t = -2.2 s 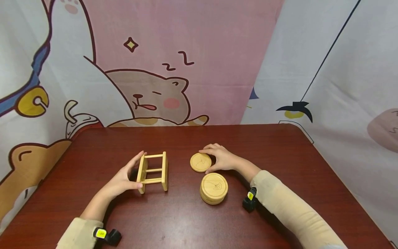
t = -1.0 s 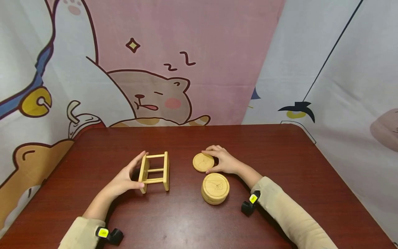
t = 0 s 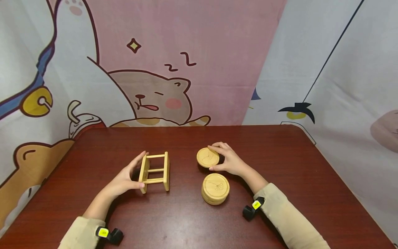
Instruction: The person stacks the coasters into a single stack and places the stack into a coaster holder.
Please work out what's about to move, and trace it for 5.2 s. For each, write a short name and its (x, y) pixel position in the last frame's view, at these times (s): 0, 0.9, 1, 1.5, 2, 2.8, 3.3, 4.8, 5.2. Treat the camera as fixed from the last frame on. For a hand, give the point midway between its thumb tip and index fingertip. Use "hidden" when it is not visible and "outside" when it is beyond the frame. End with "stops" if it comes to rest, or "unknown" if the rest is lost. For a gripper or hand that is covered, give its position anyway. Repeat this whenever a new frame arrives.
round wooden coaster: (208, 157) (213, 158) (214, 159) (216, 167) (218, 174) (218, 183) hidden (217, 184) (217, 184)
right hand: (213, 158) (219, 159) (220, 160) (222, 168) (224, 175) (223, 184) unknown

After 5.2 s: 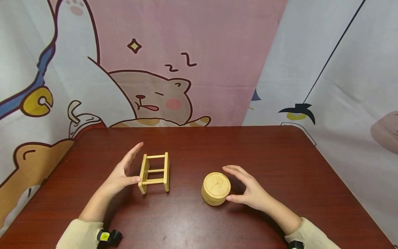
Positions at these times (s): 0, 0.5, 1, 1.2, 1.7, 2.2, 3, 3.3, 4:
left hand: (146, 161) (159, 165) (177, 175) (185, 180) (201, 183) (207, 185) (215, 185) (217, 186) (219, 186)
right hand: (229, 184) (231, 184) (230, 188) (230, 189) (230, 191) (227, 193) (223, 193) stops

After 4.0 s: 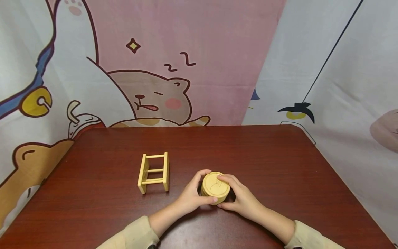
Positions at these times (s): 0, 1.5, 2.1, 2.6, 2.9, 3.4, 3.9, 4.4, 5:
stack of round wooden coasters: (215, 187) (213, 186) (211, 183) (211, 180) (212, 180) (214, 180) (213, 180) (215, 181) (217, 182)
left hand: (218, 185) (217, 183) (214, 178) (211, 173) (212, 174) (213, 176) (212, 175) (213, 176) (215, 179)
right hand: (223, 192) (220, 190) (222, 183) (221, 181) (221, 181) (222, 181) (221, 181) stops

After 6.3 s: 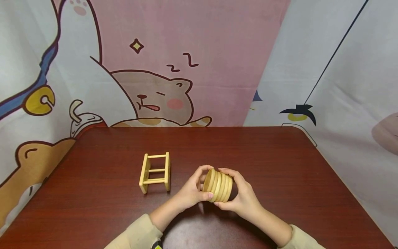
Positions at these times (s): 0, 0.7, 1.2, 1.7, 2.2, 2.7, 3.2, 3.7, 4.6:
stack of round wooden coasters: (218, 186) (217, 185) (216, 186) (218, 186) (219, 186) (218, 185) (214, 180) (204, 175) (183, 165)
left hand: (219, 183) (220, 182) (219, 182) (220, 182) (221, 185) (220, 185) (216, 180) (206, 174) (185, 163)
right hand: (223, 187) (221, 186) (222, 188) (222, 189) (223, 188) (222, 187) (219, 184) (209, 179) (189, 168)

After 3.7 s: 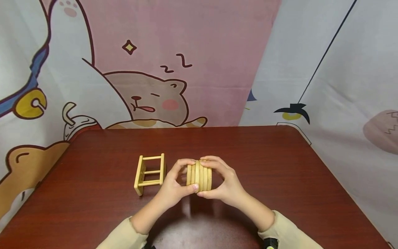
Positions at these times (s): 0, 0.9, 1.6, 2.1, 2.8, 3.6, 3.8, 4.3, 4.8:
stack of round wooden coasters: (199, 176) (177, 166) (163, 159) (153, 157) (146, 159) (147, 162) (148, 162) (150, 164) (150, 167)
left hand: (201, 175) (179, 165) (164, 157) (155, 154) (147, 157) (148, 159) (149, 160) (150, 162) (151, 164)
right hand: (204, 180) (183, 169) (168, 161) (159, 157) (151, 160) (151, 163) (152, 164) (153, 166) (153, 167)

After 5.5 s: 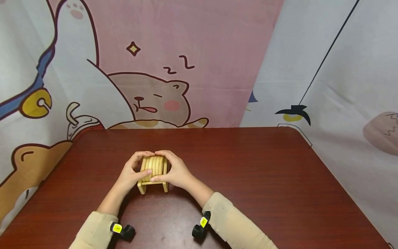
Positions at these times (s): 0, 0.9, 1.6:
left hand: (154, 164) (154, 154) (156, 160)
right hand: (157, 166) (166, 158) (196, 159)

